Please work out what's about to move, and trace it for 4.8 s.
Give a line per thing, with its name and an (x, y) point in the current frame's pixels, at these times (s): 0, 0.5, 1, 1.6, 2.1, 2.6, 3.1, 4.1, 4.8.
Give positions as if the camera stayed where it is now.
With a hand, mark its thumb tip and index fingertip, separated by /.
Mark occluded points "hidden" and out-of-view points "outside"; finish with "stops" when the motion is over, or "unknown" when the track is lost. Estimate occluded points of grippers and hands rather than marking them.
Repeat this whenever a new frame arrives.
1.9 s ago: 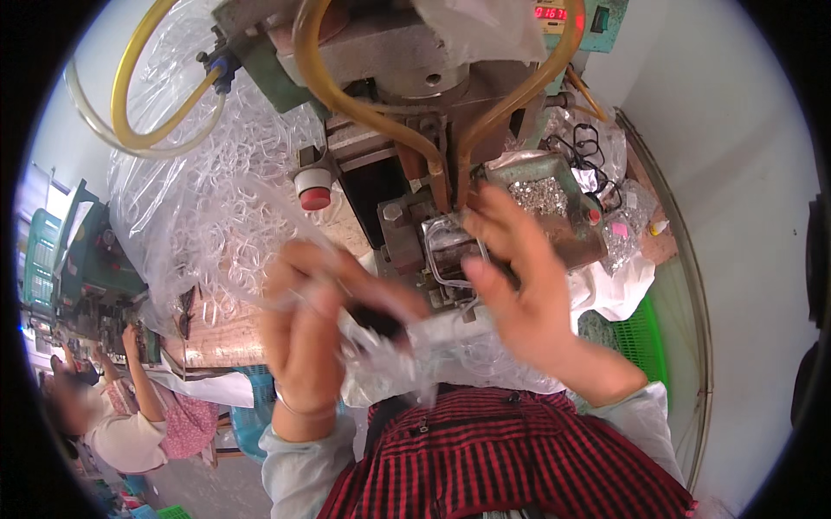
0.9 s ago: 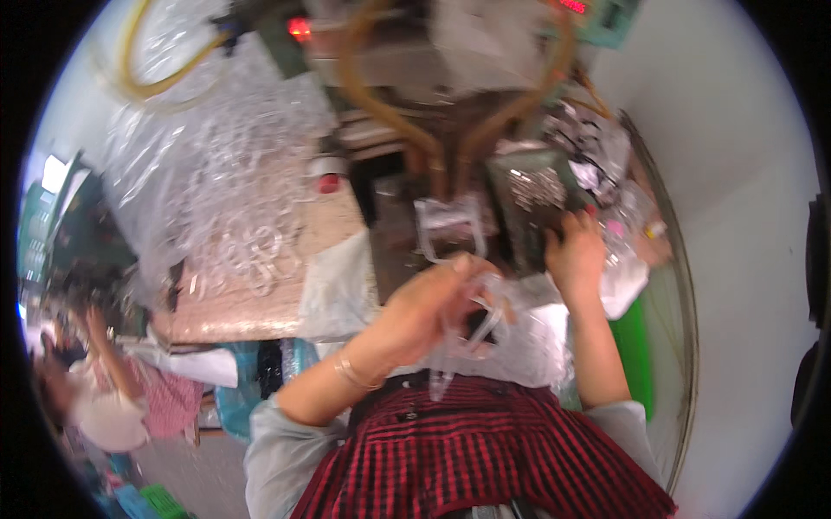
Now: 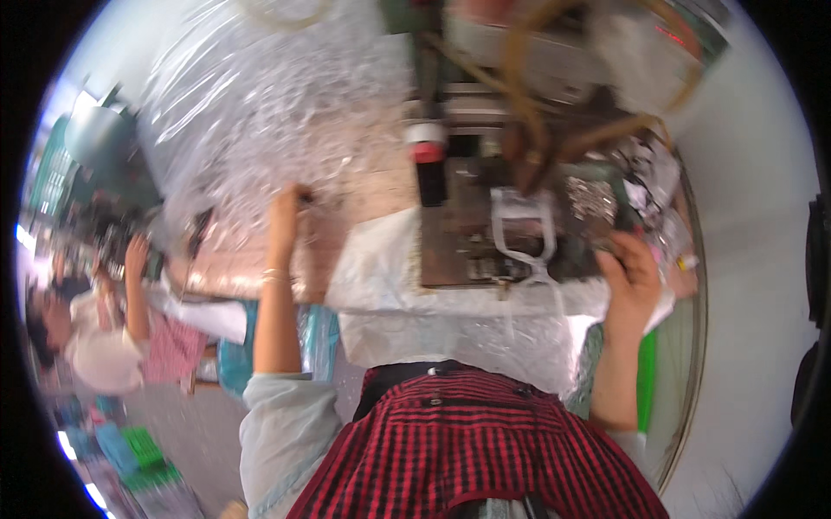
clear plastic eyeglass frame: (305, 201) (390, 240) (481, 304) (535, 264) (535, 269) (535, 269) (535, 269) hidden hidden
clear plastic eyeglass frame: hidden hidden hidden hidden hidden hidden (366, 173) (534, 269) (535, 268)
left hand: (305, 195)/(310, 192) (316, 181)/(345, 157) (503, 296)/(516, 306) (551, 254)/(564, 270) (310, 157)/(308, 139) (343, 161)/(347, 157) (336, 171)/(348, 159) (502, 288)/(542, 281) (264, 180)/(260, 166)
right hand: (600, 257)/(612, 236) (536, 192)/(562, 152) (599, 220)/(599, 191) (604, 234)/(608, 228) (605, 231)/(605, 224) (625, 264)/(627, 256) (538, 187)/(556, 158) (630, 213)/(630, 200) (613, 228)/(614, 218)

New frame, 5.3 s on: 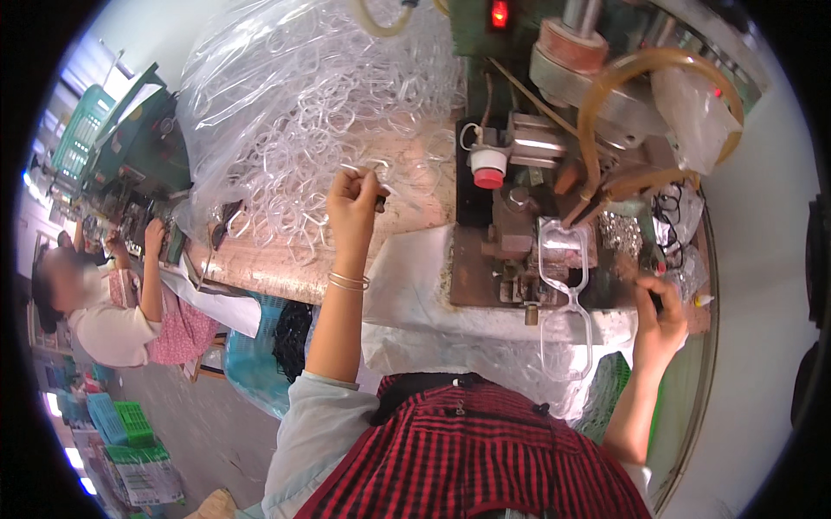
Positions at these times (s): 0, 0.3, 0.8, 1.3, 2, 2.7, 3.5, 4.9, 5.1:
clear plastic eyeglass frame: (367, 179) (387, 210) (465, 134) (473, 138) (560, 295) (566, 296) (566, 296) hidden hidden
clear plastic eyeglass frame: hidden hidden hidden hidden hidden hidden (369, 168) (563, 290) (568, 296)
left hand: (372, 173)/(372, 177) (369, 196)/(374, 191) (479, 151)/(488, 127) (476, 152)/(488, 127) (545, 313)/(575, 308) (439, 265)/(441, 244) (367, 149)/(371, 145) (536, 310)/(567, 306) (476, 317)/(496, 299)
right hand: (643, 291)/(644, 283) (572, 225)/(599, 192) (567, 217)/(594, 178) (567, 219)/(595, 187) (619, 273)/(617, 257) (629, 272)/(635, 269) (615, 262)/(619, 251) (612, 274)/(618, 261) (627, 270)/(631, 262)

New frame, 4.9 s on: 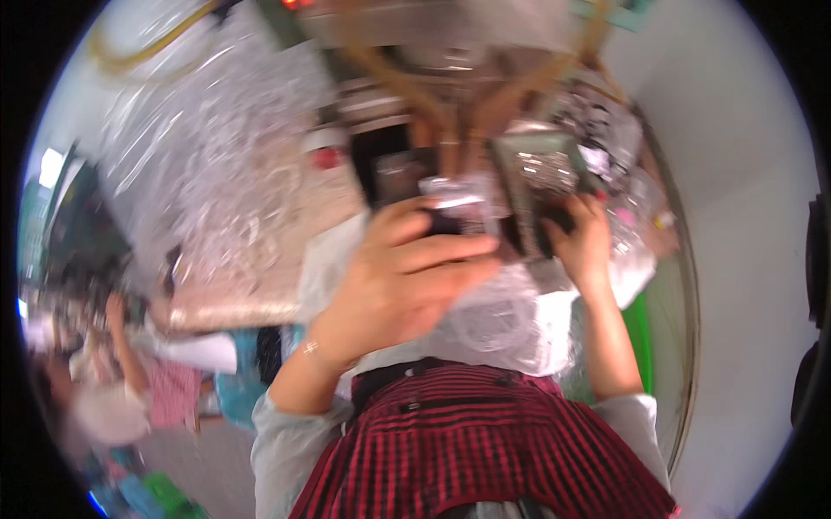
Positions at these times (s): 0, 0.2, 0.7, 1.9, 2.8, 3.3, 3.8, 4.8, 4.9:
clear plastic eyeglass frame: hidden hidden hidden hidden hidden (218, 229) (267, 253) (467, 253) (468, 255)
left hand: (460, 279)/(490, 268) (400, 299)/(407, 277) (234, 241)/(237, 225) (241, 167)/(233, 157) (274, 247)/(270, 230) (195, 223)/(192, 228) (214, 231)/(231, 223) (493, 241)/(507, 257) (498, 240)/(513, 255)
right hand: (556, 220)/(560, 205) (574, 212)/(576, 203) (584, 199)/(585, 187) (480, 185)/(492, 129) (559, 169)/(559, 156) (568, 159)/(570, 144) (552, 203)/(548, 189) (578, 222)/(568, 196) (575, 222)/(563, 197)

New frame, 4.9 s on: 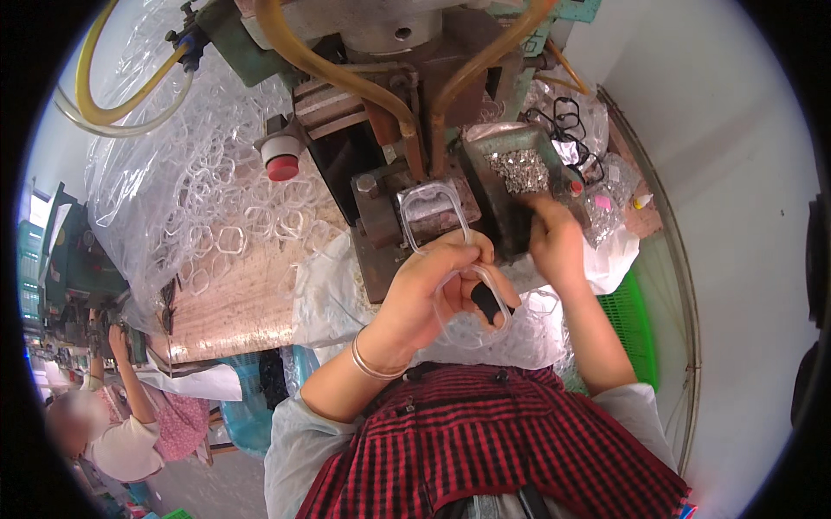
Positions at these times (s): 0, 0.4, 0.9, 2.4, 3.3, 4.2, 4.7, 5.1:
clear plastic eyeglass frame: (448, 259) (443, 258) (499, 238) (445, 247) hidden hidden hidden hidden
clear plastic eyeglass frame: hidden hidden hidden (370, 270) (451, 258) stops
left hand: (467, 242)/(485, 253) (463, 237)/(486, 248) (225, 267)/(224, 264) (373, 269)/(378, 264) (383, 284)/(381, 264) (274, 168)/(252, 143) (228, 192)/(219, 174) (294, 304)/(304, 275)
right hand: (546, 212)/(530, 190) (545, 208)/(549, 199) (549, 197)/(547, 183) (479, 205)/(478, 163) (539, 202)/(542, 193) (519, 162)/(527, 131) (447, 180)/(466, 131) (467, 216)/(464, 153)

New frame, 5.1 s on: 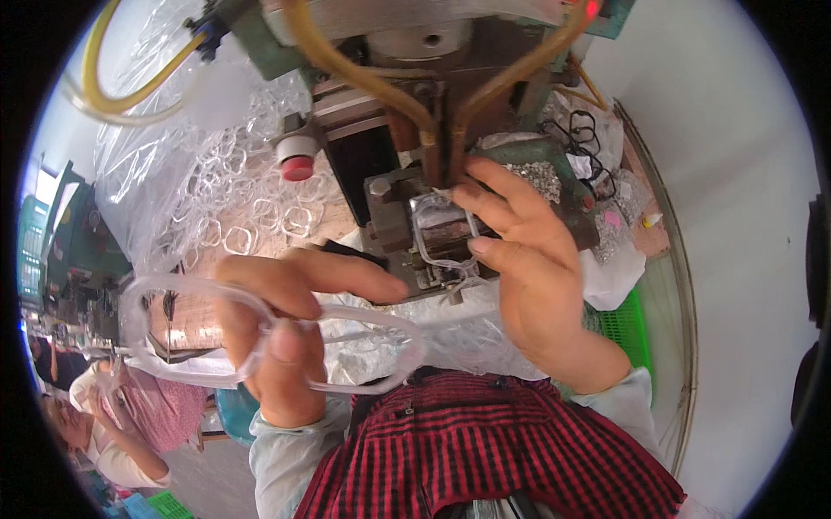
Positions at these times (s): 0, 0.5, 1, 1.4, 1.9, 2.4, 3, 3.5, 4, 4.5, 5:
clear plastic eyeglass frame: (273, 335) (463, 270) (450, 273) (466, 275) (466, 275) (466, 275) hidden hidden hidden hidden hidden
clear plastic eyeglass frame: hidden hidden hidden hidden (219, 234) (286, 223) (449, 291) (464, 274) stops
left hand: (302, 318)/(313, 286) (476, 258)/(487, 269) (456, 259)/(489, 285) (202, 255)/(197, 250) (211, 219)/(217, 221) (266, 233)/(274, 217) (444, 315)/(459, 298) (439, 301)/(474, 283) (223, 269)/(207, 259) (242, 232)/(239, 226) (275, 226)/(281, 213)
right hand: (479, 232)/(480, 166) (549, 208)/(543, 192) (535, 217)/(545, 211) (549, 201)/(546, 191) (566, 238)/(566, 228) (455, 197)/(470, 149) (519, 221)/(521, 191) (556, 224)/(557, 215) (564, 218)/(566, 209) (570, 237)/(570, 229) (461, 197)/(483, 152)

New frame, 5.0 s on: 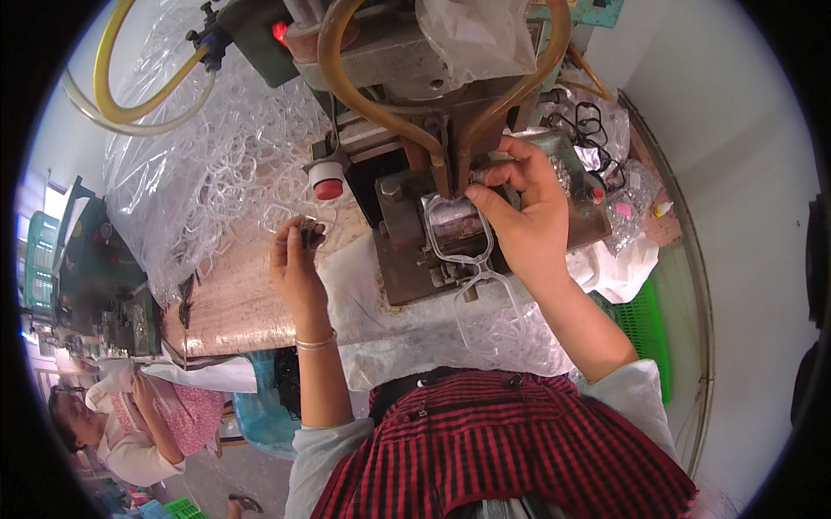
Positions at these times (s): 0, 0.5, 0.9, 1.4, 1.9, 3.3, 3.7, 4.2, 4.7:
clear plastic eyeglass frame: (476, 269) (458, 251) hidden hidden hidden hidden hidden hidden hidden
clear plastic eyeglass frame: (299, 221) (368, 274) (479, 269) (472, 275) (472, 275) hidden hidden hidden hidden
clear plastic eyeglass frame: hidden hidden hidden hidden hidden (470, 273) (469, 270) (509, 262) (509, 262)
left hand: (288, 232)/(294, 219) (368, 296)/(374, 272) (459, 294)/(489, 278) (364, 316)/(354, 301) (288, 224)/(288, 208) (461, 295)/(488, 280) (453, 295)/(489, 275) (253, 283)/(240, 271) (252, 184)/(251, 182)
right hand: (471, 196)/(491, 150) (486, 237)/(496, 172) (595, 180)/(593, 165) (560, 220)/(562, 211) (573, 218)/(572, 207) (560, 214)/(553, 202) (561, 216)/(563, 206) (565, 211)/(565, 206) (583, 222)/(583, 216)

